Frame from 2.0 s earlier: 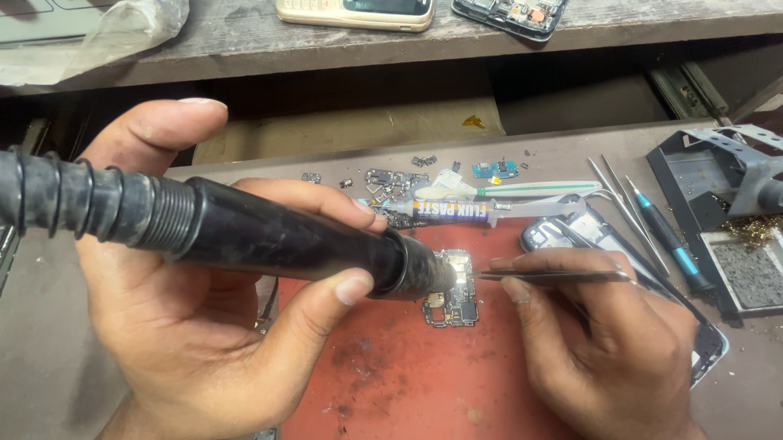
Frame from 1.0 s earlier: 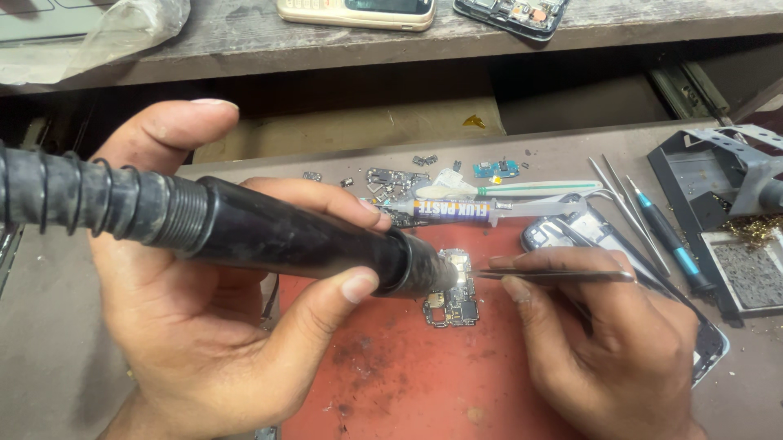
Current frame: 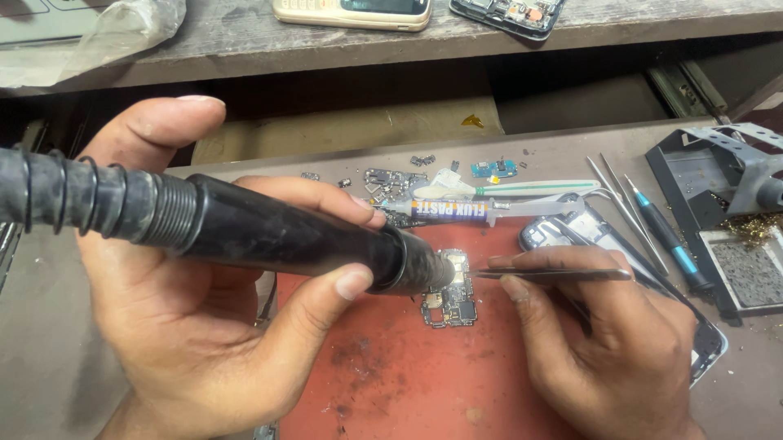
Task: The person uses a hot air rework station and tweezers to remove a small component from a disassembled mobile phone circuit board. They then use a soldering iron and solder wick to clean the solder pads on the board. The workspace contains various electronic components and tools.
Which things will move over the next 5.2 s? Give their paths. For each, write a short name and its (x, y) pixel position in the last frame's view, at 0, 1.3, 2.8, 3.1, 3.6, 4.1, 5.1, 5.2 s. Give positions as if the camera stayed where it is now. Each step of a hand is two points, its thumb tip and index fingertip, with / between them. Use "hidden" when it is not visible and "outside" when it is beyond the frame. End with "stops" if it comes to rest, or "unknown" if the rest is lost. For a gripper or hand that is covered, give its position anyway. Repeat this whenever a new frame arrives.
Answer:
left hand: (359, 262)/(202, 122) (359, 260)/(199, 121) (360, 266)/(204, 126) (362, 263)/(204, 118) (364, 260)/(202, 115) (357, 263)/(195, 112) (350, 259)/(194, 103) (352, 258)/(196, 101)
right hand: (516, 277)/(530, 254) (514, 276)/(530, 257) (503, 286)/(520, 262) stops

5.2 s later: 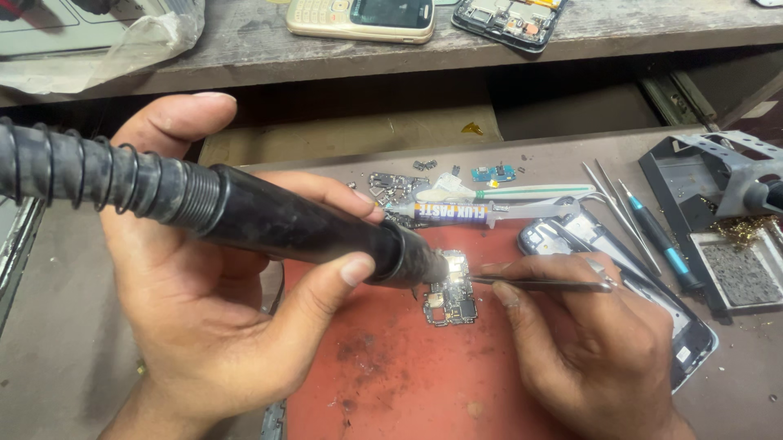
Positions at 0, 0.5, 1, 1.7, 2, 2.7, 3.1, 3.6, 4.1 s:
black hot air gun: (295, 227) (306, 231) (304, 230) (300, 230) (297, 230) (316, 240) (313, 242) (292, 231) (290, 229)
left hand: (357, 257)/(217, 110) (365, 260)/(229, 114) (362, 259)/(225, 115) (361, 261)/(225, 117) (357, 254)/(217, 115) (369, 269)/(235, 123) (368, 274)/(239, 125) (352, 262)/(213, 119) (354, 260)/(212, 117)

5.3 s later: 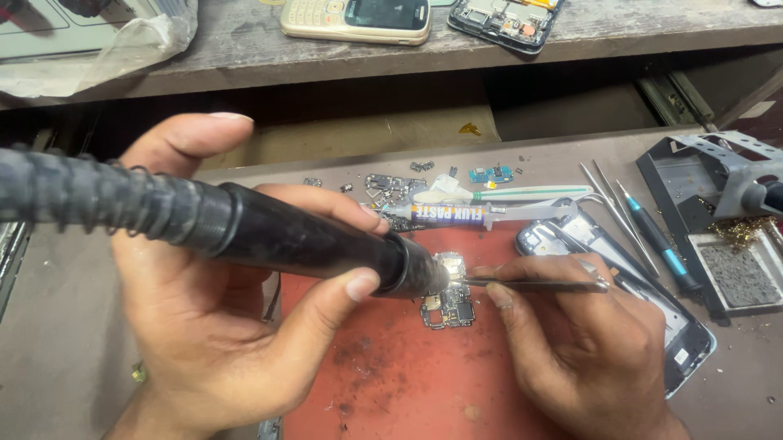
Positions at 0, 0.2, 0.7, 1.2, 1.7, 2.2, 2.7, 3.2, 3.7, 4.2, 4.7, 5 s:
black hot air gun: (306, 240) (293, 238) (288, 240) (296, 245) (297, 250) (305, 242) (300, 242) (299, 239) (293, 238) (294, 237) (300, 241) (293, 239)
left hand: (363, 273)/(225, 141) (360, 262)/(216, 139) (355, 267)/(206, 128) (361, 280)/(223, 143) (364, 276)/(224, 141) (364, 267)/(230, 142) (364, 267)/(229, 140) (359, 265)/(228, 146) (362, 259)/(214, 135) (362, 258)/(215, 133) (370, 265)/(229, 134) (366, 259)/(220, 134)

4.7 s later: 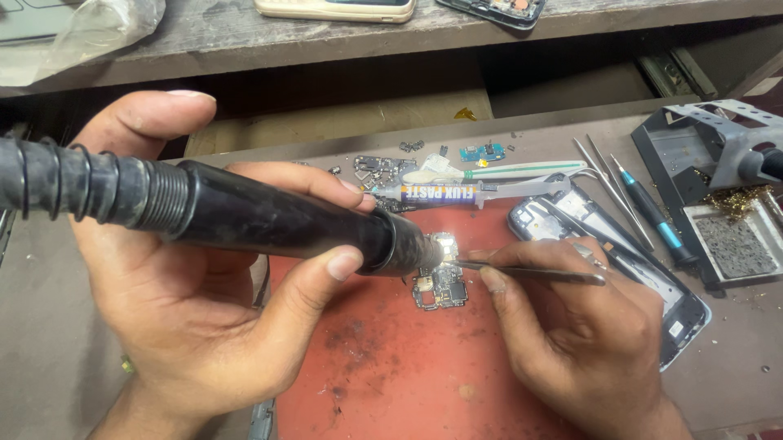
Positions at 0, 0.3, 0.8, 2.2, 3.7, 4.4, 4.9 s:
black hot air gun: (274, 221) (267, 219) (270, 218) (261, 215) (224, 268) (347, 220) outside
metal tweezers: (530, 271) (531, 271) (529, 268) (550, 269) (655, 331) (468, 227) (254, 265)
left hand: (351, 246)/(188, 105) (347, 240)/(179, 105) (348, 243)/(183, 111) (339, 236)/(170, 102) (279, 298)/(117, 292) (337, 327)/(303, 243) unknown
right hand: (493, 271)/(496, 250) (495, 267)/(503, 247) (494, 269)/(500, 247) (508, 262)/(512, 240) (610, 310)/(610, 300) (395, 198)/(325, 200) (20, 78)/(8, 117)

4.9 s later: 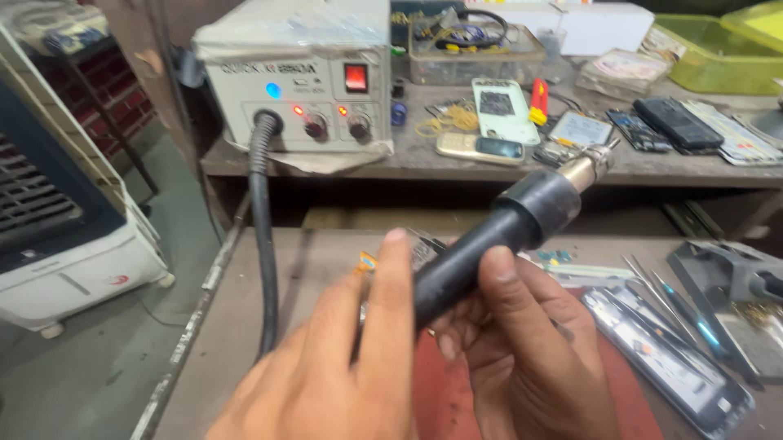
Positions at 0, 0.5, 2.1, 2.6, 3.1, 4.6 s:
black hot air gun: (453, 271) (195, 87) (361, 193) (361, 193) hidden hidden
metal tweezers: (557, 328) (460, 252) (632, 260) (672, 322) (762, 394) (710, 411)
phone motherboard with metal shields: (586, 377) (586, 377) (586, 377) (586, 377) (586, 377) (593, 415)
left hand: (403, 340)/(392, 242) (209, 140)/(183, 79) unknown
right hand: (505, 262)/(463, 263) (465, 246)/(438, 231) (621, 248)/(597, 229) (662, 311)/(640, 290) (728, 380)/(697, 372) (699, 410)/(683, 396)

